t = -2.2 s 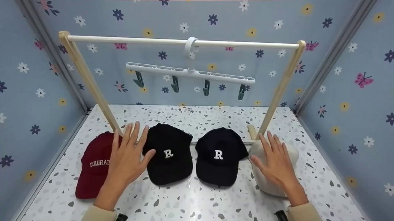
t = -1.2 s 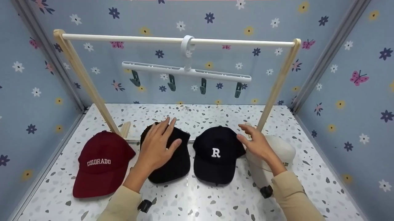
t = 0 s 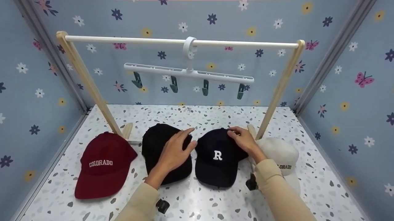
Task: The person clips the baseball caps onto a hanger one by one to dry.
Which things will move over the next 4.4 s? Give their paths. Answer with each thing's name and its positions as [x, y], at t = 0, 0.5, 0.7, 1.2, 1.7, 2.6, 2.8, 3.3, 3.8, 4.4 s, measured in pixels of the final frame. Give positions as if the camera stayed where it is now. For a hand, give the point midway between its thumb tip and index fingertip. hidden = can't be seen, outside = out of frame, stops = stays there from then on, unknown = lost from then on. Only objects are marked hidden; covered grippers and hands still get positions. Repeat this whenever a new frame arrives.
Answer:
left hand: [191, 131] [192, 133] [193, 132] [195, 132] [198, 130] [205, 133] [205, 134] [208, 133] [210, 132] [217, 127]
right hand: [224, 127] [224, 129] [225, 128] [223, 128] [222, 129] [219, 133] [219, 133] [223, 133] [227, 132] [233, 128]

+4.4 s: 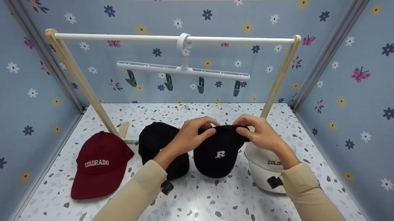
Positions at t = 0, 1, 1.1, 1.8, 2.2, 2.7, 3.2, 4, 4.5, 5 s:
navy baseball cap with white R: [219, 151] [226, 143] [226, 142] [228, 134] [229, 131] [232, 129] [236, 127] [238, 125] stops
left hand: [213, 125] [220, 114] [220, 112] [222, 107] [223, 105] [224, 103] [224, 101] [232, 83] stops
right hand: [230, 125] [237, 114] [238, 113] [240, 108] [241, 105] [241, 102] [242, 98] stops

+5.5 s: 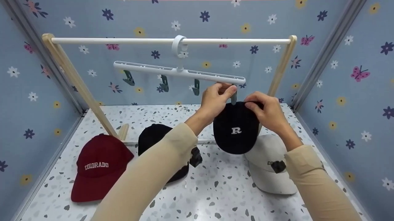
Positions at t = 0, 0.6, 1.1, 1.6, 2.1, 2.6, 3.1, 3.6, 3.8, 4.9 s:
navy baseball cap with white R: [236, 128] [233, 126] [233, 126] [232, 126] [229, 127] [224, 129] [221, 131] [217, 132] [215, 131] [206, 124]
white hanger with green clips: [180, 72] [178, 72] [177, 74] [176, 74] [176, 74] [177, 73] [177, 72] [177, 71] [176, 70] [172, 70]
left hand: [231, 85] [229, 86] [227, 88] [227, 88] [226, 90] [224, 93] [223, 95] [220, 97] [218, 98] [200, 99]
right hand: [241, 100] [238, 97] [237, 97] [236, 97] [235, 98] [231, 102] [229, 104] [229, 106] [228, 107] [222, 113]

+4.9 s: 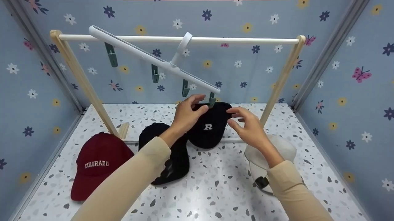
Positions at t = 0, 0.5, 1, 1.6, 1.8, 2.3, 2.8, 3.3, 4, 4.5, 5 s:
left hand: [202, 98] [180, 105] [164, 112] [149, 120] [146, 122] [144, 124] [145, 125] [146, 125] [148, 124] [152, 122] [158, 124]
right hand: [223, 113] [217, 117] [210, 121] [200, 130] [198, 131] [195, 132] [194, 133] [191, 133] [191, 133] [189, 132] [187, 128]

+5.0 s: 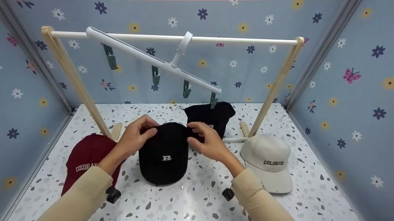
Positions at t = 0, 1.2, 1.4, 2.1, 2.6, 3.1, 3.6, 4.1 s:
black baseball cap with white R: [164, 155] [168, 157] [170, 155] [173, 153] [176, 149] [175, 145] [175, 140] [175, 136]
left hand: [154, 124] [161, 127] [162, 127] [164, 126] [166, 122] [165, 117] [166, 111] [167, 107]
right hand: [183, 129] [177, 127] [177, 128] [179, 126] [181, 122] [183, 117] [184, 112] [184, 108]

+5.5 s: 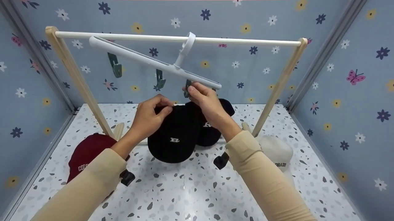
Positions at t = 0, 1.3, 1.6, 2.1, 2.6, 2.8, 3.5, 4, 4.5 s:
left hand: [168, 104] [167, 105] [167, 104] [172, 102] [173, 99] [173, 97] [171, 95] stops

